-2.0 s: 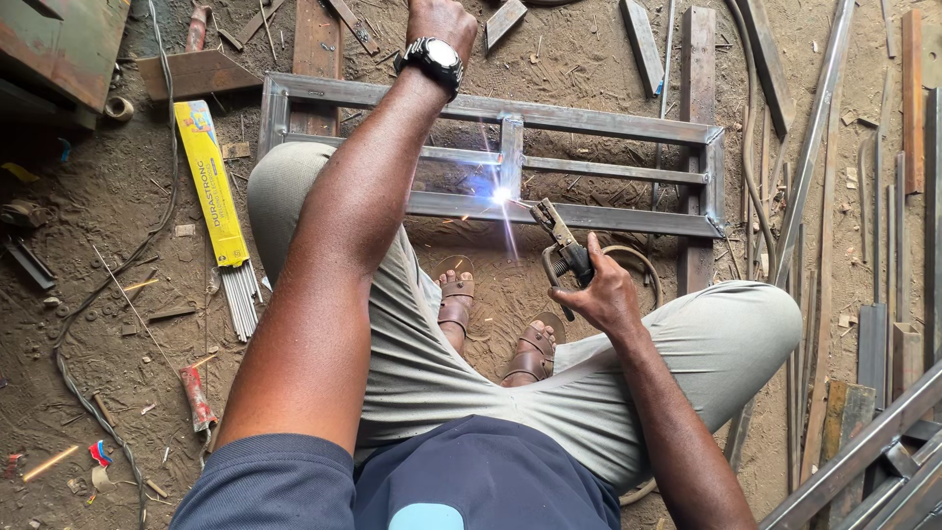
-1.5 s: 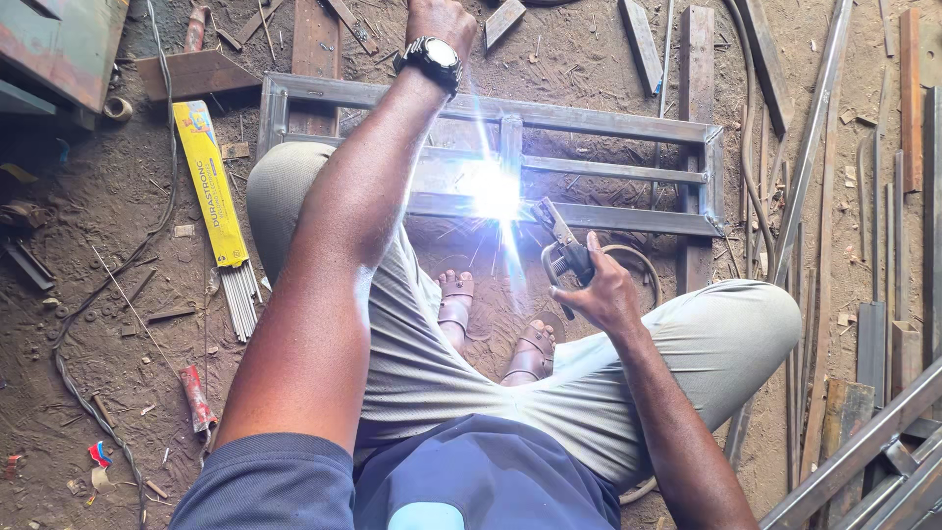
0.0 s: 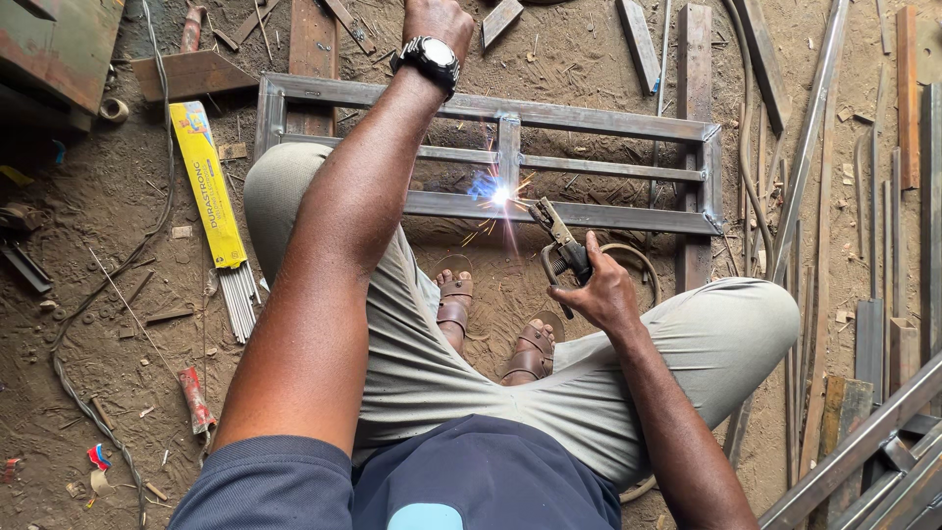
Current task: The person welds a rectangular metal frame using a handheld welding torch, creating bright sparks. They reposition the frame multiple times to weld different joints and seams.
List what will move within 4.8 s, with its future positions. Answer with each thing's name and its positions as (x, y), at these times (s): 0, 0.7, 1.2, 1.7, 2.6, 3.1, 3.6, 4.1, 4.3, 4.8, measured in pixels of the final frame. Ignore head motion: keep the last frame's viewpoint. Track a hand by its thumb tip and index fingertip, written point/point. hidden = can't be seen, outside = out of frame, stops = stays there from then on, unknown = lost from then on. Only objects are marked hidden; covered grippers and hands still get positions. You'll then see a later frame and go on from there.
welding electrode holder: (565, 246) (567, 246) (567, 246) (568, 245) (572, 247) (573, 245) (573, 245) (627, 227) (709, 200) (847, 38)
right hand: (551, 291)/(595, 235) (554, 291)/(597, 234) (555, 290)/(598, 233) (556, 289)/(597, 234) (557, 290)/(600, 236) (559, 289)/(602, 235) (559, 289)/(602, 234) (592, 267)/(660, 219) (655, 248)/(717, 213) (728, 118)/(807, 26)

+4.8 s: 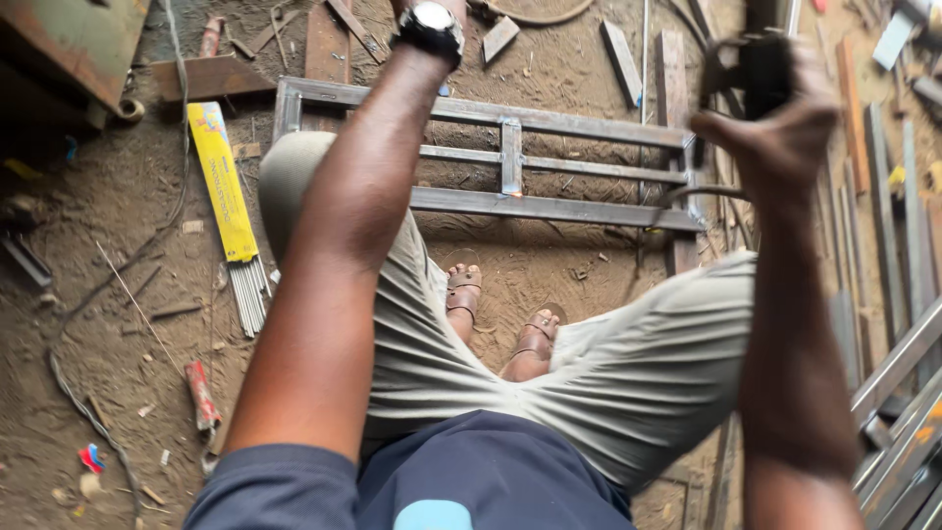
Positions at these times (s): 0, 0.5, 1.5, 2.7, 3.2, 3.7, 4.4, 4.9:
welding electrode holder: (761, 66) (453, 42) (351, 42) (341, 85) stops
right hand: (684, 120)/(736, 58) (440, 87)/(449, 72) (358, 99)/(357, 48) (351, 128)/(357, 73) (347, 126)/(353, 84) (353, 128)/(356, 88) stops

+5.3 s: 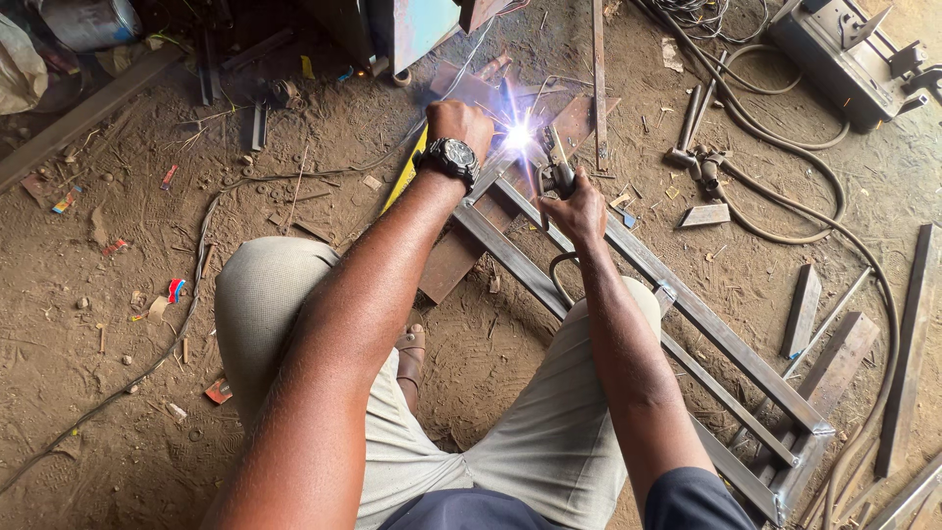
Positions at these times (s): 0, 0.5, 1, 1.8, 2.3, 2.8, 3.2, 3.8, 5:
welding electrode holder: (558, 169) (556, 171) (556, 171) (558, 170) (556, 170) (554, 172) (554, 173) (555, 174) (545, 201)
right hand: (541, 202)/(567, 179) (537, 202)/(564, 179) (535, 202)/(564, 178) (540, 202)/(568, 175) (538, 203)/(567, 176) (537, 205)/(567, 175) (537, 207)/(565, 175) (535, 208)/(563, 179) (527, 241)/(567, 197)

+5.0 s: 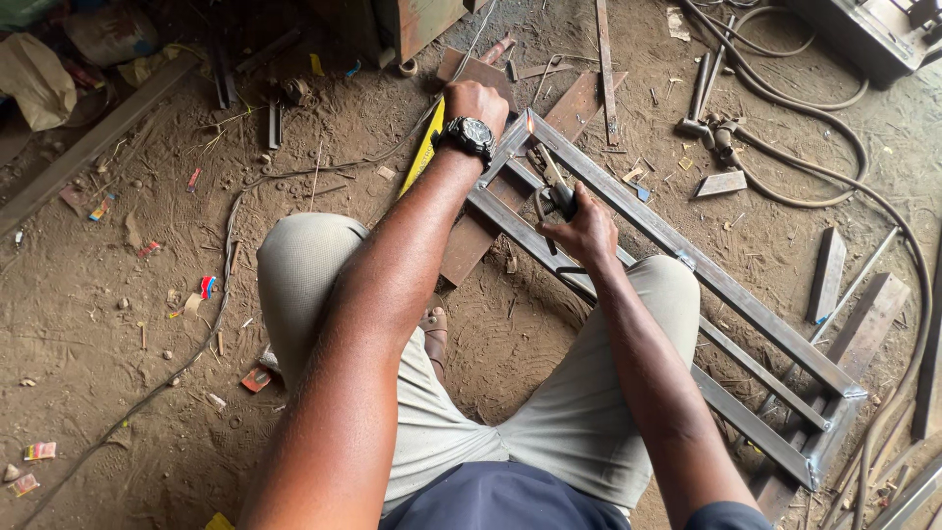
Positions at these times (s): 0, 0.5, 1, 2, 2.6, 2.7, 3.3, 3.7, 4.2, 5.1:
right hand: (541, 229)/(580, 183) (531, 225)/(563, 180) (531, 228)/(567, 177) (532, 229)/(558, 193) (531, 229)/(560, 193) (531, 228)/(559, 193) (534, 226)/(563, 190) (531, 227)/(566, 182) (535, 228)/(563, 190) (535, 226)/(559, 192)

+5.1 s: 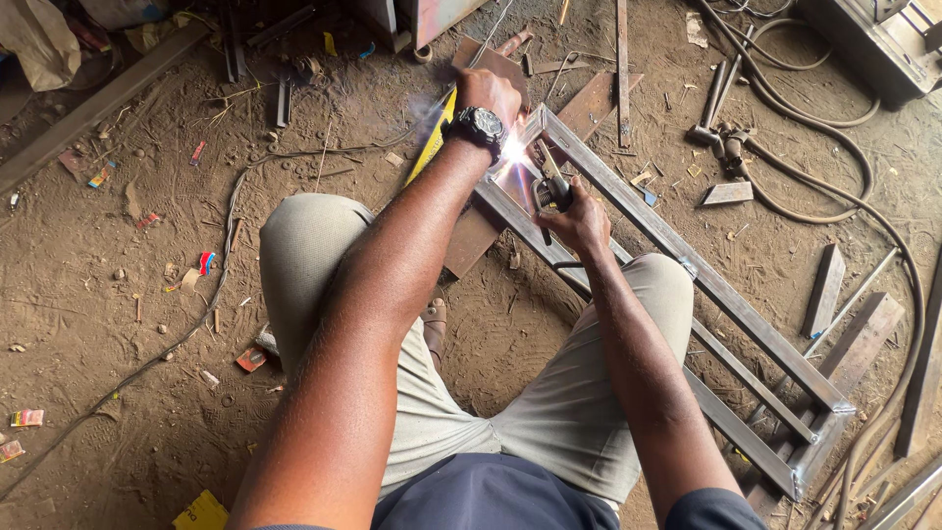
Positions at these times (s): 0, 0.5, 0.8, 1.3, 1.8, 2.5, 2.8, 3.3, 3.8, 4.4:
welding electrode holder: (553, 181) (554, 180) (554, 183) (554, 183) (554, 185) (541, 197) (520, 202) (513, 206) stops
left hand: (505, 112)/(494, 105) (500, 104)/(489, 100) (501, 106)/(491, 103) (500, 113)/(490, 105) (497, 107)/(484, 104) (464, 114)/(453, 113) (460, 128)/(449, 119) (464, 138)/(449, 126) (460, 138)/(454, 133) (462, 140)/(457, 136)
right hand: (539, 219)/(565, 187) (538, 217)/(571, 180) (538, 218)/(565, 191) (538, 221)/(566, 190) (540, 218)/(567, 187) (532, 237)/(559, 191) (517, 244)/(543, 189) (509, 249)/(537, 193) (509, 251)/(540, 192) (511, 250)/(532, 202)

